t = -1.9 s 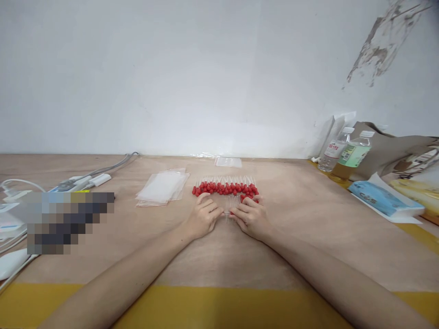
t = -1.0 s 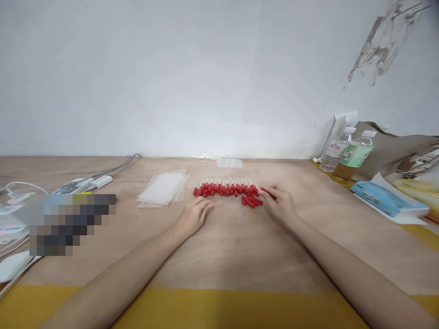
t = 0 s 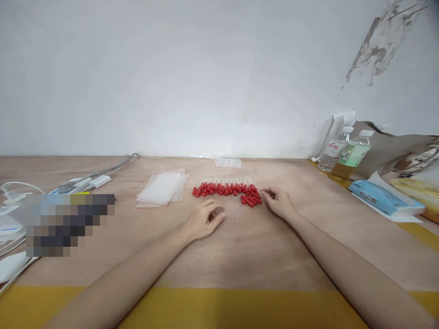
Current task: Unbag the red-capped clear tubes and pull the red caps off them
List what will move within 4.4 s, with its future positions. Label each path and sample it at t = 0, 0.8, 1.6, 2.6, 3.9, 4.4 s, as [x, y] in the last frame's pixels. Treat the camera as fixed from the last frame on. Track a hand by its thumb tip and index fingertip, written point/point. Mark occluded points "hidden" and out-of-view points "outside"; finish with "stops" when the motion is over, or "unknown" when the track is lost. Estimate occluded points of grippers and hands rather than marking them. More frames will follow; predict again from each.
clear tube: hidden [254, 181] [224, 209] [225, 212] [225, 216] [228, 216]
red cap: hidden [254, 187] [236, 209] [232, 212] [232, 216] [235, 216]
left hand: [224, 216]/[226, 209] [226, 218]/[226, 207] [219, 209]/[223, 207] [225, 213]/[226, 213] [225, 216]/[225, 216] [224, 218]/[225, 220]
right hand: [263, 193]/[260, 192] [256, 185]/[258, 193] [238, 212]/[237, 206] [231, 214]/[232, 213] [231, 215]/[231, 214] [239, 215]/[234, 216]

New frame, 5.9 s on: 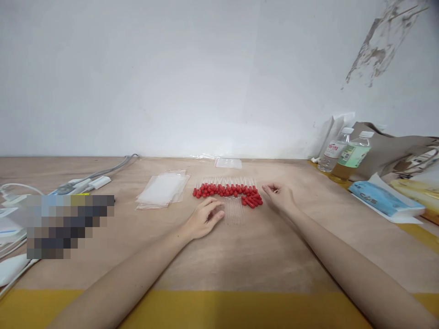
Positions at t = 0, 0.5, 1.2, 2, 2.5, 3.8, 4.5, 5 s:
clear tube: hidden [254, 182] [221, 206] [224, 212] [223, 213] [214, 204] [224, 209] hidden
red cap: hidden [254, 189] [231, 210] [229, 215] [229, 216] [251, 191] [258, 192] hidden
left hand: [222, 214]/[226, 205] [222, 215]/[226, 210] [219, 209]/[224, 199] [222, 214]/[224, 213] [224, 217]/[221, 220] [210, 206]/[211, 208] [223, 212]/[226, 208] [218, 208]/[224, 206]
right hand: [262, 187]/[262, 191] [253, 190]/[259, 195] [237, 212]/[239, 213] [229, 216]/[222, 208] [231, 219]/[225, 214] [253, 196]/[249, 188] [257, 195]/[256, 193] [259, 187]/[261, 194]

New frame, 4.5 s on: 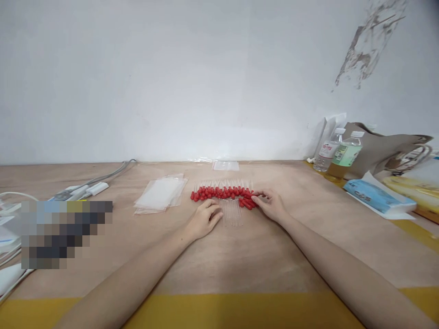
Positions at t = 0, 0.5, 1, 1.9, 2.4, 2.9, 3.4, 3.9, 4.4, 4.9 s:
clear tube: hidden hidden [252, 184] [227, 201] [224, 218] [224, 218] [215, 203] [220, 209] hidden hidden
red cap: hidden hidden [254, 190] [238, 204] [231, 219] [231, 218] [260, 185] [260, 192] hidden hidden
left hand: [221, 214]/[224, 210] [216, 211]/[222, 209] [216, 214]/[222, 211] [219, 213]/[224, 199] [221, 216]/[225, 215] [219, 216]/[218, 221] [208, 208]/[213, 206] [219, 211]/[221, 204] [216, 209]/[220, 203] [217, 211]/[220, 207]
right hand: [254, 197]/[253, 195] [256, 189]/[258, 196] [251, 186]/[252, 188] [239, 201]/[235, 200] [229, 218]/[227, 215] [231, 217]/[229, 215] [257, 189]/[255, 185] [258, 190]/[257, 193] [255, 186]/[257, 191] [245, 188]/[251, 191]

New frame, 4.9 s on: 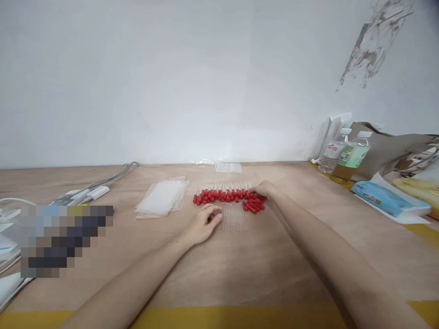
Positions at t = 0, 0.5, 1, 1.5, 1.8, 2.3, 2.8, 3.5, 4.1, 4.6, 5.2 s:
clear tube: [250, 186] [231, 202] [229, 222] [230, 224] [217, 210] [221, 211] [219, 217] hidden hidden hidden hidden
red cap: [252, 194] [246, 207] [235, 223] [238, 225] [262, 194] [262, 191] hidden hidden hidden hidden hidden
red cap: hidden hidden hidden hidden hidden hidden hidden hidden [240, 222] [236, 227] [247, 215]
left hand: [221, 216]/[223, 211] [214, 214]/[211, 194] [227, 223]/[230, 222] [223, 223]/[224, 225] [209, 212]/[214, 211] [218, 213]/[221, 206] [216, 210]/[219, 208] [216, 214]/[219, 210] [224, 221]/[230, 213] [225, 227]/[226, 228] [216, 216]/[217, 218]
right hand: [249, 191]/[254, 193] [243, 206]/[244, 208] [236, 223]/[234, 221] [240, 224]/[237, 221] [262, 199]/[257, 194] [264, 192]/[263, 191] [260, 190]/[259, 191] unknown

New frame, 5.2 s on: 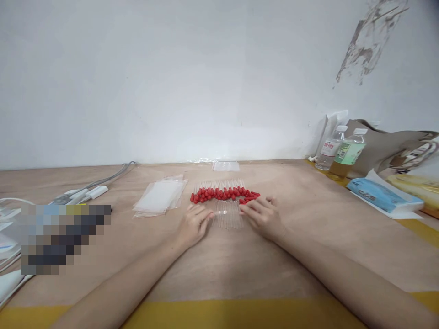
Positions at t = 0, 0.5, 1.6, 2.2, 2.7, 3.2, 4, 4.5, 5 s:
clear tube: [221, 213] [211, 207] hidden hidden hidden hidden hidden hidden hidden
red cap: [242, 213] [257, 187] hidden hidden hidden hidden hidden hidden hidden
clear tube: hidden hidden hidden [226, 204] [224, 223] [225, 226] stops
red cap: hidden hidden hidden [239, 207] [230, 224] [231, 227] stops
left hand: [212, 215]/[214, 217] [206, 209]/[211, 207] [210, 208]/[213, 210] [209, 209]/[208, 194] [223, 223]/[223, 223] [223, 225]/[222, 228] [224, 226]/[223, 230] [223, 226]/[222, 231] [223, 226]/[221, 234]
right hand: [243, 210]/[240, 208] [259, 190]/[259, 185] unknown

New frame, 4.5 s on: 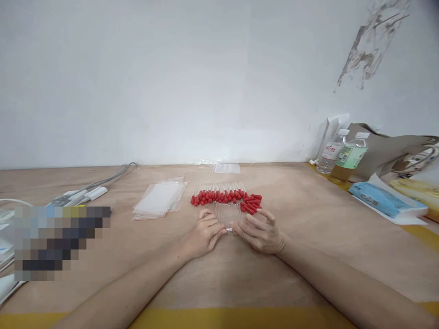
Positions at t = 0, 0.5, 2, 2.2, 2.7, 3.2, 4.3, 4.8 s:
clear tube: [228, 229] [229, 230] [212, 212] [213, 214] hidden hidden hidden hidden
red cap: [235, 230] [236, 230] [264, 193] [261, 189] hidden hidden hidden hidden
clear tube: hidden hidden hidden hidden [243, 186] [243, 178] [228, 225] [213, 209]
red cap: hidden hidden hidden hidden [245, 192] [247, 189] [236, 224] [252, 203]
left hand: [225, 230]/[224, 235] [224, 230]/[222, 238] [210, 212]/[213, 209] [210, 213]/[214, 209] [213, 218]/[217, 212] [213, 219]/[217, 213] [222, 225]/[223, 228] [205, 212]/[208, 213]
right hand: [241, 229]/[231, 231] [245, 230]/[233, 233] [261, 191]/[261, 192] [259, 187]/[259, 189] [243, 192]/[248, 193] [244, 179]/[246, 186] [234, 225]/[236, 224] [256, 205]/[251, 202]

